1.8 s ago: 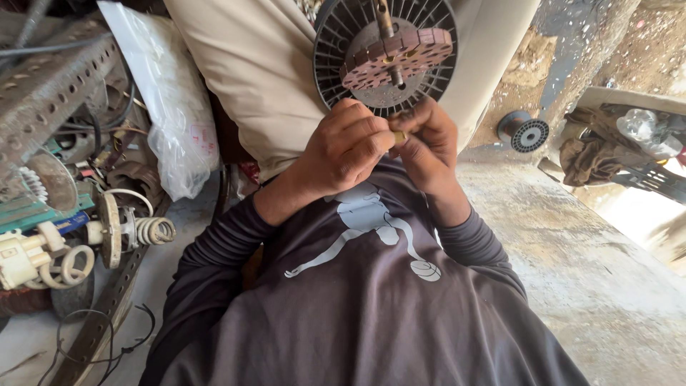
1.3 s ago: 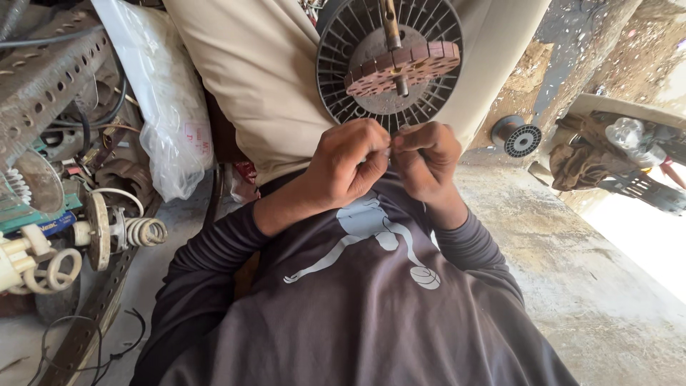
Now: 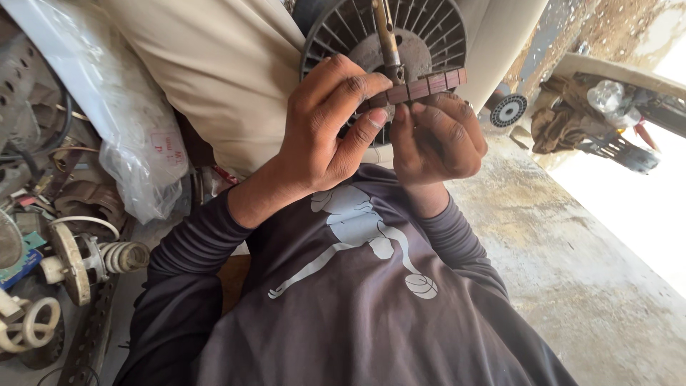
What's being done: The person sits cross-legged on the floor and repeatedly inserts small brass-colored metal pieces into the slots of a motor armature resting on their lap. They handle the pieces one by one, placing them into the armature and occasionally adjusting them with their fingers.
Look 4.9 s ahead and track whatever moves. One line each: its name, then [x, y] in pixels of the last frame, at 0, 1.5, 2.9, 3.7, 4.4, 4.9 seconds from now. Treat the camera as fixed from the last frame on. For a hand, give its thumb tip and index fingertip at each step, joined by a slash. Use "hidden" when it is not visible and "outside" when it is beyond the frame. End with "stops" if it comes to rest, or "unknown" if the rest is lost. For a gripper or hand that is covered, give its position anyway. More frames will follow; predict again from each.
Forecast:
pink slotted motor armature with shaft: [407, 89] [395, 100] [406, 92] [401, 83] [414, 108] [414, 108]
left hand: [387, 113]/[385, 80] [385, 123]/[359, 105] [392, 130]/[357, 102] [393, 116]/[356, 90] [306, 94]/[249, 24] [275, 87]/[241, 38]
right hand: [403, 104]/[420, 106] [388, 128]/[438, 101] [406, 119]/[443, 71] [401, 103]/[431, 53] outside unknown

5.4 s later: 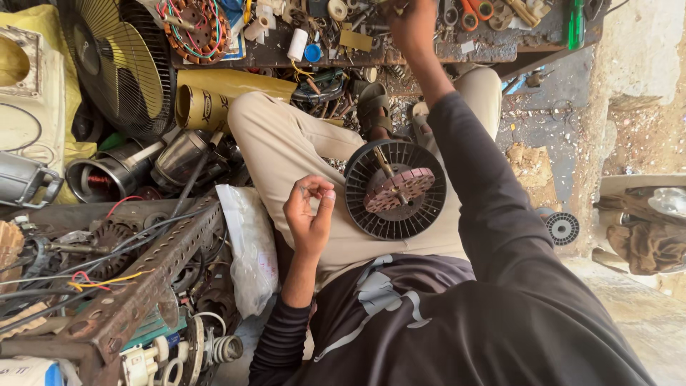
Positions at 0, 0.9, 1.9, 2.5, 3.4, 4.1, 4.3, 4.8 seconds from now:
left hand: [330, 191]/[323, 181] [412, 243]/[412, 249] [415, 235]/[407, 235] [415, 238]/[410, 235] [420, 241]/[415, 240] [425, 240]/[419, 241] [424, 236]/[417, 238] [420, 229]/[413, 231]
right hand: outside [424, 250]/[428, 247] [420, 233]/[422, 230] [427, 237]/[421, 233] [424, 240]/[420, 242] [430, 243]/[422, 240] [427, 239]/[420, 236] [420, 234]/[414, 233]

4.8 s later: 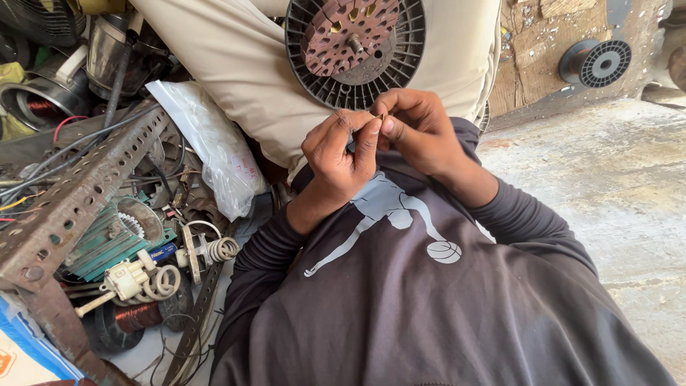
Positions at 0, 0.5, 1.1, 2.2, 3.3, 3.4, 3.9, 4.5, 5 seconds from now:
small brass-colored strip: [382, 118] [376, 120] [372, 127] [383, 132] [379, 120] [374, 112] [381, 115] [380, 116] [379, 130]
left hand: [378, 115]/[370, 119] [367, 100]/[368, 109] [363, 119]/[355, 109] [380, 129]/[375, 127] [374, 115]/[369, 119] [369, 112]/[366, 116] [374, 111]/[369, 116] [372, 107]/[369, 113] [373, 128]/[375, 124]
right hand: [384, 122]/[380, 123] [370, 133]/[380, 119] [382, 123]/[377, 115] [387, 130]/[388, 126] [381, 121]/[379, 122] [381, 119]/[377, 119] [389, 120]/[383, 119] [379, 114]/[385, 114] [387, 124]/[373, 122]

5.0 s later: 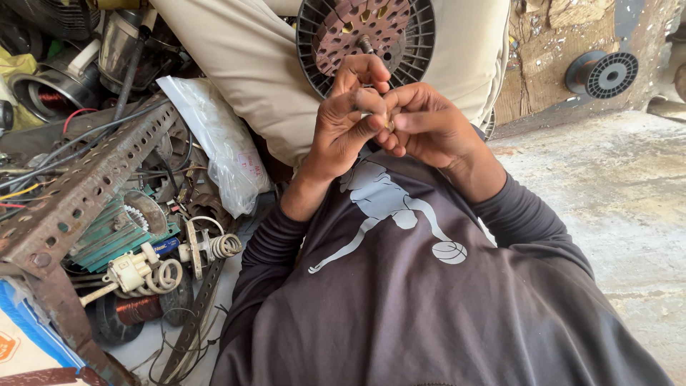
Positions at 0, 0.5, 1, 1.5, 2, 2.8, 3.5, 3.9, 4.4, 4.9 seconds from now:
pink slotted motor armature with shaft: [362, 32] [362, 32] [362, 32] [362, 32] [369, 47] [382, 48] [390, 58] [388, 74] [385, 79] [381, 76]
small brass-colored strip: [389, 125] [378, 119] [375, 109] [351, 123] [345, 78] hidden hidden hidden hidden hidden
left hand: [384, 122]/[386, 120] [371, 121]/[367, 117] [367, 119]/[359, 118] [350, 121]/[342, 122] [300, 66]/[291, 53] [311, 55]/[309, 37] [327, 66]/[293, 35] [332, 80]/[307, 59] [330, 80]/[312, 64] [331, 79]/[294, 56]
right hand: [397, 120]/[383, 118] [389, 120]/[390, 116] [390, 109]/[390, 110] [357, 123]/[360, 119] [344, 83]/[353, 67] [334, 47]/[347, 41] [333, 56]/[352, 16] [336, 69]/[340, 27] [345, 83]/[363, 47] [349, 75]/[360, 34]

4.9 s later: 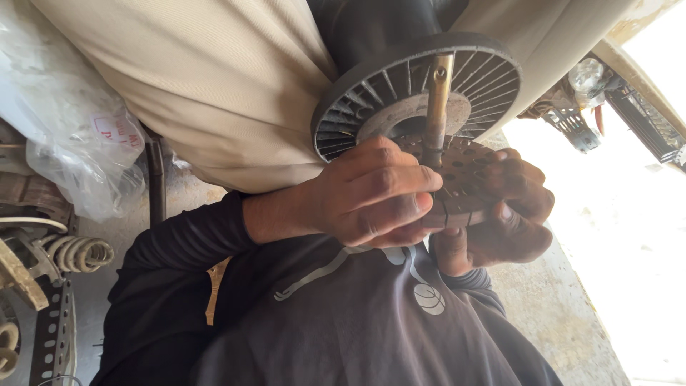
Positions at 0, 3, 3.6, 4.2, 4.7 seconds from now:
pink slotted motor armature with shaft: [450, 182] [501, 208] stops
left hand: [434, 218]/[427, 205] [433, 259]/[426, 258] [452, 278]/[444, 267] [460, 272]/[448, 265] [461, 276]/[452, 272]
right hand: [451, 212]/[509, 201] outside [452, 256]/[460, 259] [449, 244]/[449, 239] [460, 263]/[452, 251]

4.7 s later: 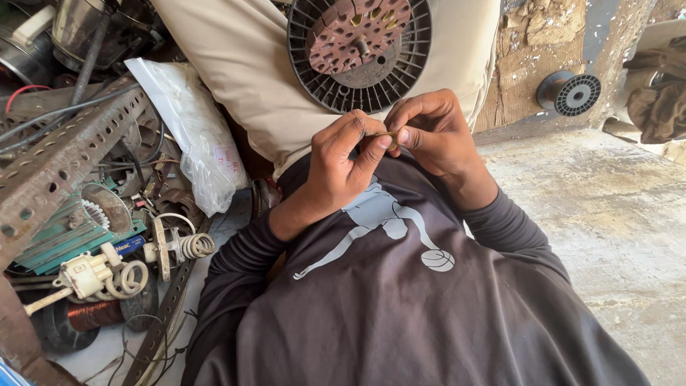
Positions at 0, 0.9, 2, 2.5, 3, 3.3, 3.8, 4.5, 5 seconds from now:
small brass-colored strip: [391, 139] [393, 127] [386, 111] [390, 112] [377, 115] [383, 112] [389, 116] [397, 126] [402, 140]
left hand: [388, 134]/[382, 135] [391, 121]/[383, 124] [380, 108]/[378, 111] [381, 102]/[375, 104] [358, 102]/[368, 113] [383, 117]/[374, 113] [382, 115]/[380, 122] [396, 124]/[386, 127] [404, 135]/[391, 140]
right hand: [402, 136]/[397, 132] [399, 123]/[398, 124] [408, 107]/[392, 120] [397, 111]/[407, 108] [389, 112]/[390, 107] [391, 114]/[393, 113] [398, 112]/[394, 112] [409, 127]/[403, 118] [408, 142]/[403, 131]

